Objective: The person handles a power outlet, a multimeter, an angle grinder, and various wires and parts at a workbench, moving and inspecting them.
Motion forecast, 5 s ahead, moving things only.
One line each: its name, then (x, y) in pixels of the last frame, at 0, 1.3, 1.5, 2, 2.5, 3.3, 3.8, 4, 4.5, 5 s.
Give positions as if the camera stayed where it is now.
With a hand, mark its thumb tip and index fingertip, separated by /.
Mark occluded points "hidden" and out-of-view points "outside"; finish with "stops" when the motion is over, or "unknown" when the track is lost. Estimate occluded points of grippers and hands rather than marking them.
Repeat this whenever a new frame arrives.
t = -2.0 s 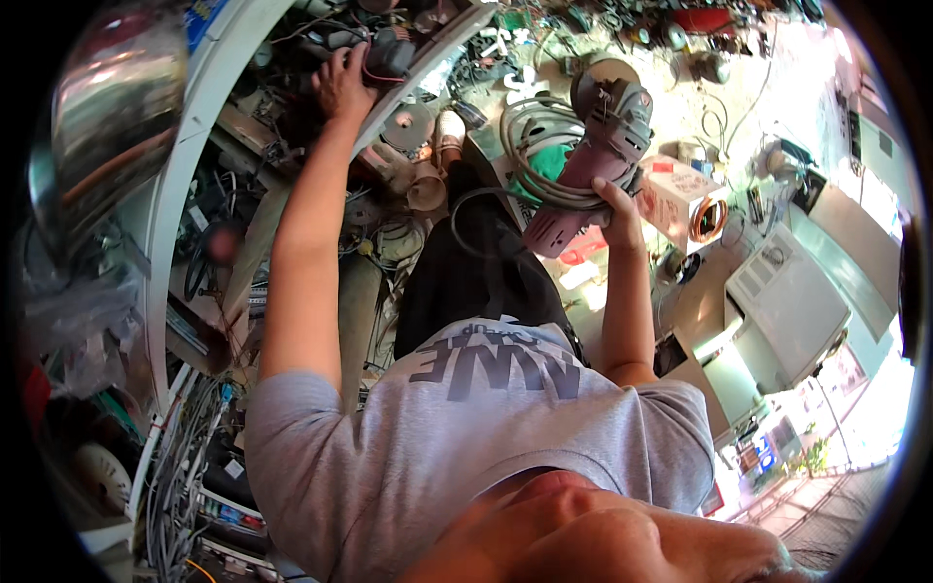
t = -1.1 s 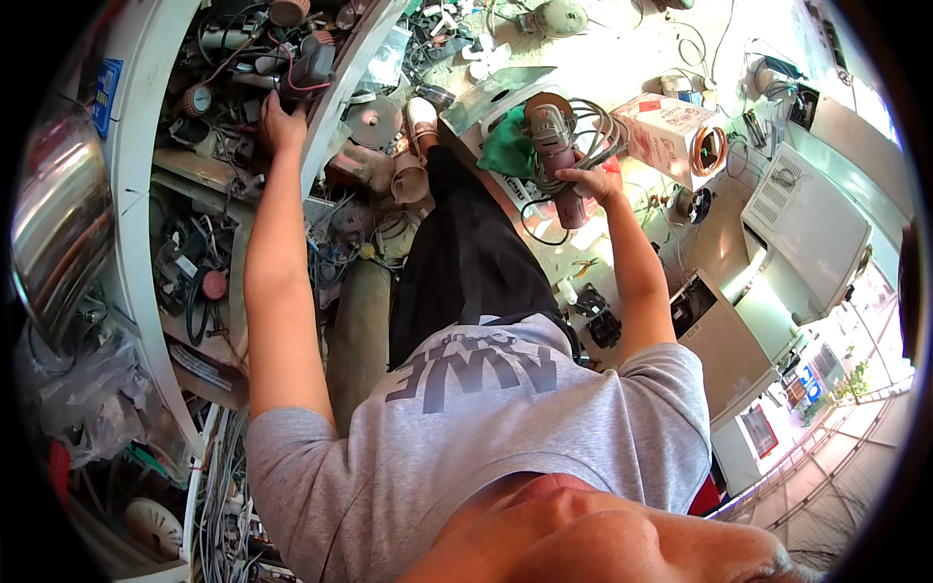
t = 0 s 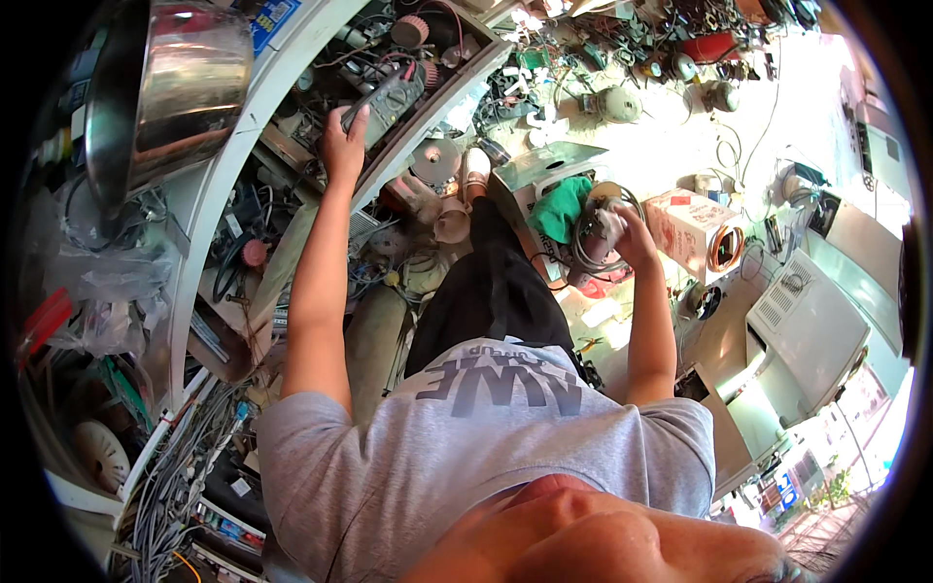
gray multimeter with red and black leads: (385, 105) (335, 305) (334, 340) (331, 358) (314, 340) (302, 359) (265, 419) (267, 459) (267, 470) (281, 459)
left hand: (368, 109)/(353, 109) (313, 323)/(304, 319) (298, 368)/(306, 357) (287, 381)/(307, 360) (281, 379)/(302, 349) (239, 410)/(254, 360) (265, 431)/(245, 381) (270, 499)/(237, 456) (275, 525)/(234, 484) (290, 512)/(259, 475)
right hand: (616, 207)/(607, 207) (377, 126)/(371, 119) (340, 128)/(343, 123) (290, 138)/(291, 130) (302, 169)/(290, 152) (311, 312)/(318, 306) (316, 380)/(314, 364) (334, 267)/(326, 253) (325, 112)/(326, 102) (346, 88)/(348, 75)

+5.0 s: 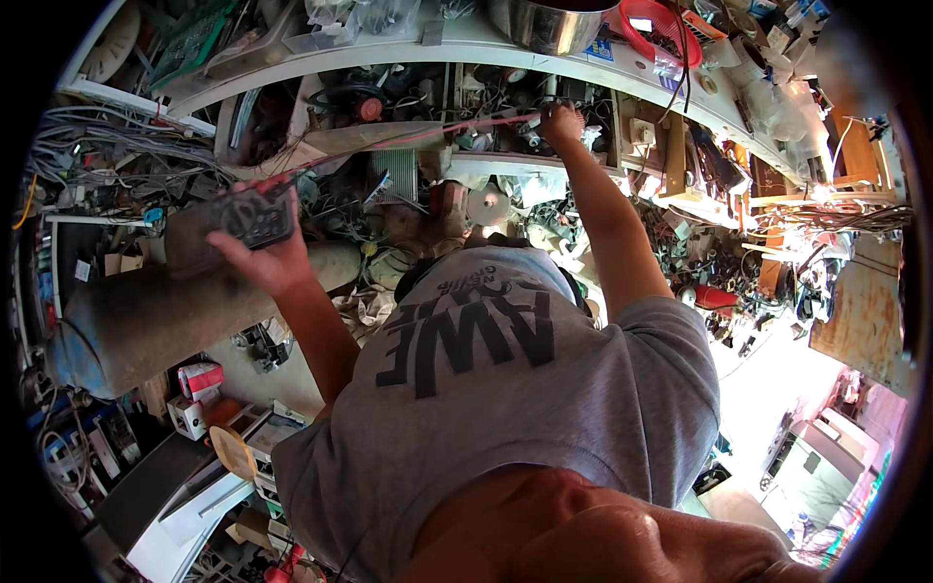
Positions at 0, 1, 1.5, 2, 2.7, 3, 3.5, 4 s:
gray multimeter with red and black leads: (233, 226) (176, 296) (183, 293) (266, 217) (265, 219) (280, 210) (334, 187) (363, 163)
silver cylindrical capacitor with black lead: hidden hidden (522, 129) (492, 157) (536, 143) (513, 146) (471, 138) (484, 142)
left hand: (208, 252)/(225, 200) (150, 319)/(161, 267) (160, 318)/(170, 268) (267, 218)/(280, 184) (278, 205)/(278, 195) (299, 202)/(291, 189) (355, 189)/(353, 174) (380, 174)/(375, 153)
right hand: (530, 105)/(535, 102) (535, 147)/(546, 125) (548, 109)/(549, 108) (518, 119)/(515, 119) (564, 136)/(561, 135) (546, 128)/(536, 131) (507, 118)/(495, 123) (538, 105)/(530, 107)

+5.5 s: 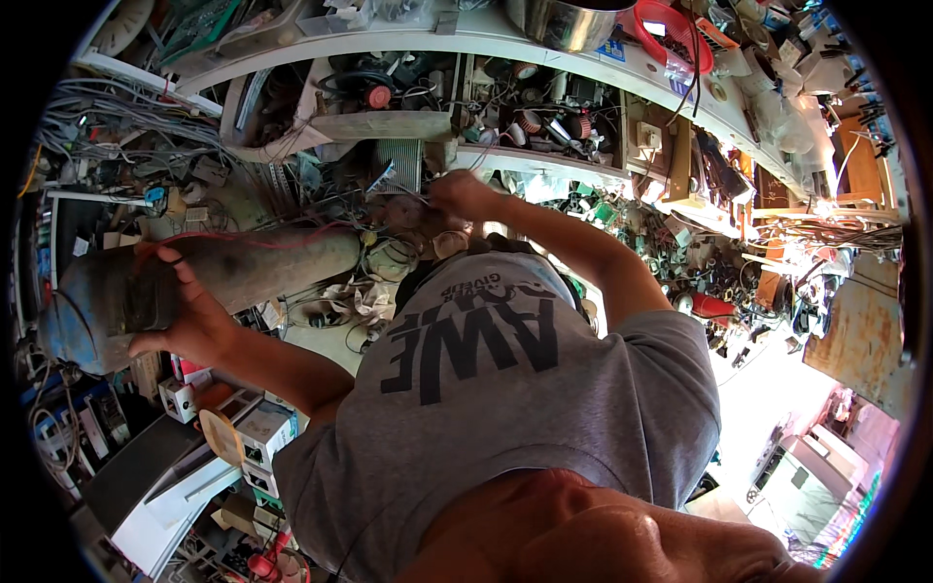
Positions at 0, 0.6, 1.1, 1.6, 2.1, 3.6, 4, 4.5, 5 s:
gray multimeter with red and black leads: (149, 296) (142, 311) (141, 302) (203, 206) (199, 182) (337, 157) (380, 216) (360, 149) (391, 201)
left hand: (131, 360)/(125, 273) (140, 376)/(126, 288) (141, 342)/(141, 264) (198, 257)/(233, 170) (176, 248)/(226, 149) (307, 178)/(336, 176) (373, 220)/(362, 220) (322, 170)/(362, 170) (395, 189)/(397, 199)
right hand: (435, 205)/(434, 199) (588, 66)/(582, 55) (673, 85)/(670, 76) (527, 192)/(533, 130) (417, 228)/(423, 231) (396, 200)/(387, 208) (393, 191)/(393, 190) (413, 174)/(409, 178) (410, 175)/(404, 166)

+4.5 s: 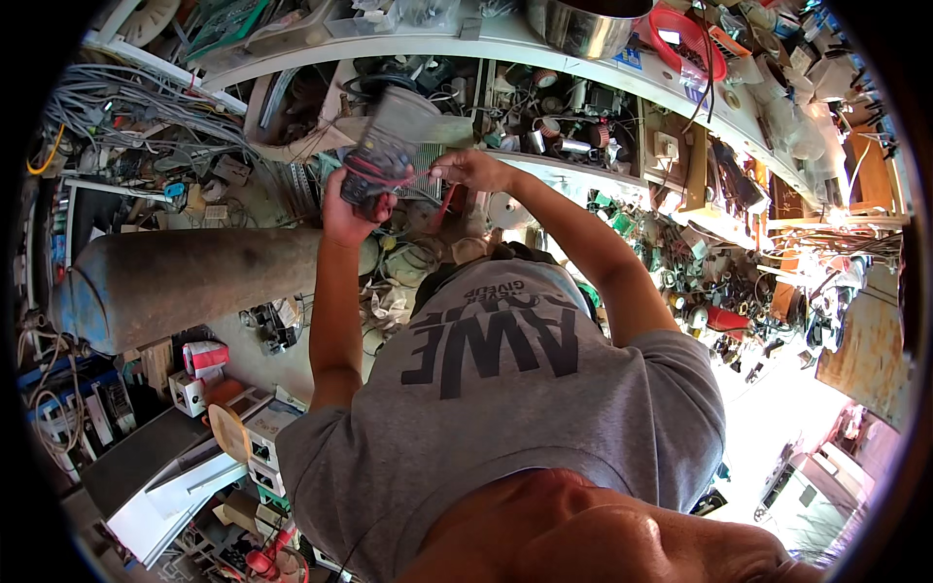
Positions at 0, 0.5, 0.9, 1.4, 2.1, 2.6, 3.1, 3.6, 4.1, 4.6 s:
gray multimeter with red and black leads: (386, 146) (414, 199) (432, 172) (422, 160) (432, 158) (438, 142) (398, 142) (277, 120) (311, 127) (302, 123)
left hand: (348, 164)/(388, 166) (419, 187)/(420, 198) (419, 175)/(429, 178) (419, 171)/(426, 168) (430, 178)/(439, 169) (427, 161)/(435, 160) (412, 163)/(409, 156) (278, 130)/(264, 139) (304, 122)/(297, 121) (303, 118)/(297, 114)
right hand: (437, 173)/(433, 178) (435, 174)/(429, 165) (444, 161)/(443, 157) (441, 172)/(436, 166) (431, 211)/(434, 183) (434, 183)/(440, 154) (424, 203)/(430, 147) (515, 212)/(515, 192) (546, 270)/(550, 255) (527, 271)/(533, 255)

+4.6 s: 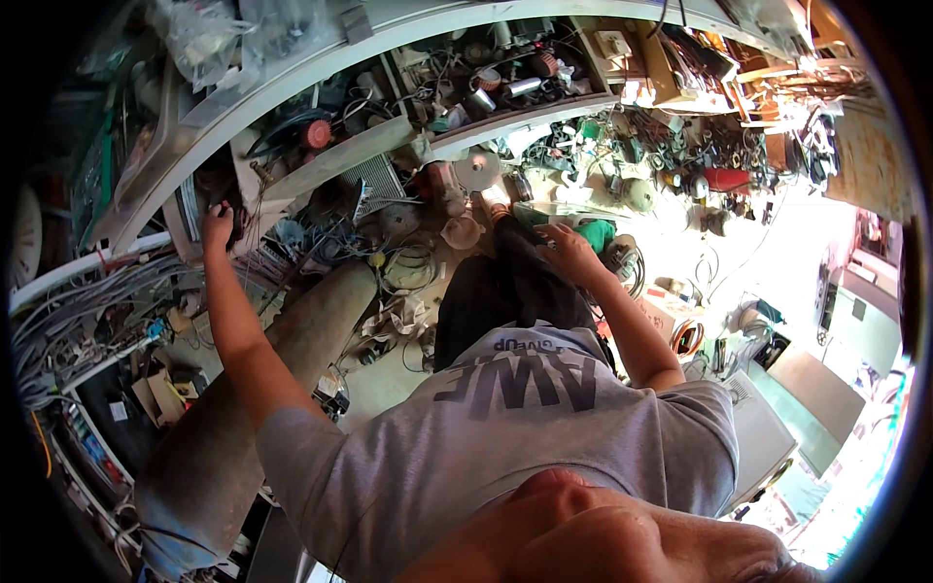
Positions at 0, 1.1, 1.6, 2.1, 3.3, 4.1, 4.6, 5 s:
silver cylindrical capacitor with black lead: (523, 87) (518, 88) (528, 125) (537, 167) (550, 132) (548, 171) (555, 165) (542, 160)
silver cylindrical capacitor with black lead: (483, 101) (483, 101) (483, 101) (483, 101) hidden (522, 181) (528, 173) (513, 169)
black capacitor with metal bracket: hidden hidden hidden hidden hidden hidden (395, 50) (479, 136)
left hand: (225, 207)/(217, 206) (525, 117)/(525, 107) (522, 180)/(533, 169) (498, 70)/(492, 58) (525, 199)/(510, 178) (387, 17)/(379, 18) (377, 25)/(367, 22) (449, 140)/(454, 138)
right hand: (541, 248)/(538, 227) (512, 229)/(511, 224) (542, 179)/(540, 162) (522, 218)/(513, 218) (553, 186)/(539, 178) (534, 215)/(524, 214) (539, 204)/(530, 204) (538, 196)/(523, 197)

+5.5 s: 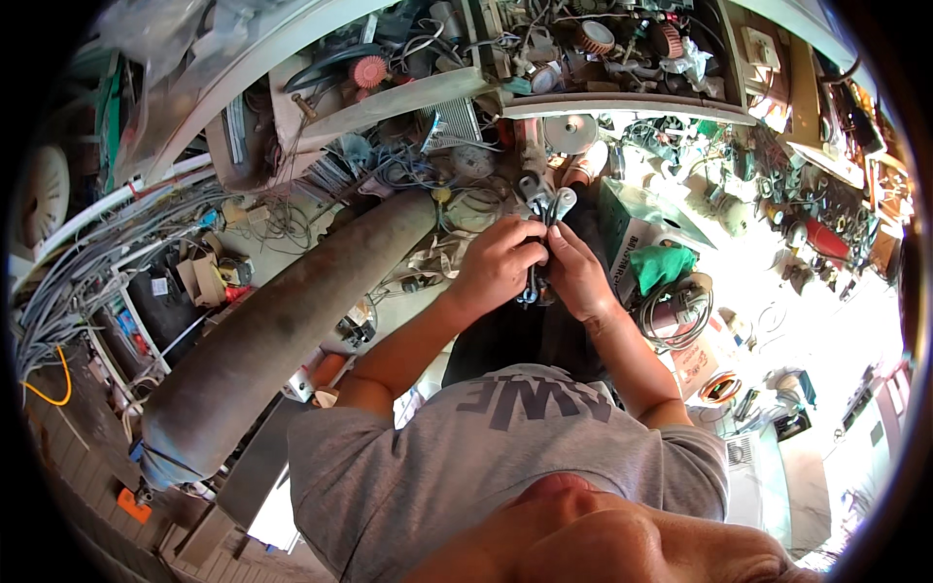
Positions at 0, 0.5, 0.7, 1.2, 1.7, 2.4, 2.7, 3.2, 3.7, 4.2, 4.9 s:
silver cylindrical capacitor with black lead: (563, 201) (535, 191) (509, 188) hidden hidden hidden hidden hidden hidden hidden hidden
silver cylindrical capacitor with black lead: (531, 189) (527, 160) (498, 168) hidden hidden hidden hidden hidden hidden hidden hidden
black capacitor with metal bracket: (535, 289) (502, 165) (465, 197) (406, 63) hidden hidden hidden hidden hidden hidden hidden
coiled black rubber hose: (331, 67) (331, 67) (331, 67) (331, 67) (331, 67) (331, 67) (331, 67) (333, 58) (345, 125) (331, 112) (398, 164)
left hand: (531, 252)/(537, 256) (475, 216)/(503, 218) (477, 203)/(503, 205) (366, 81)/(397, 67) outside (451, 6)/outside (416, 58)/(393, 37) (333, 68)/(320, 66) (360, 168)/(345, 153) (381, 157)/(367, 144) (330, 98)/(343, 102)
right hand: (558, 227)/(532, 223) (501, 235)/(499, 220) (490, 263)/(495, 228) (485, 254)/(477, 224) (544, 259)/(541, 240) (541, 247)/(540, 230) (539, 242)/(537, 226) (533, 240)/(529, 222) (433, 83)/(427, 96) (315, 67)/(328, 62) (420, 208)/(415, 191)

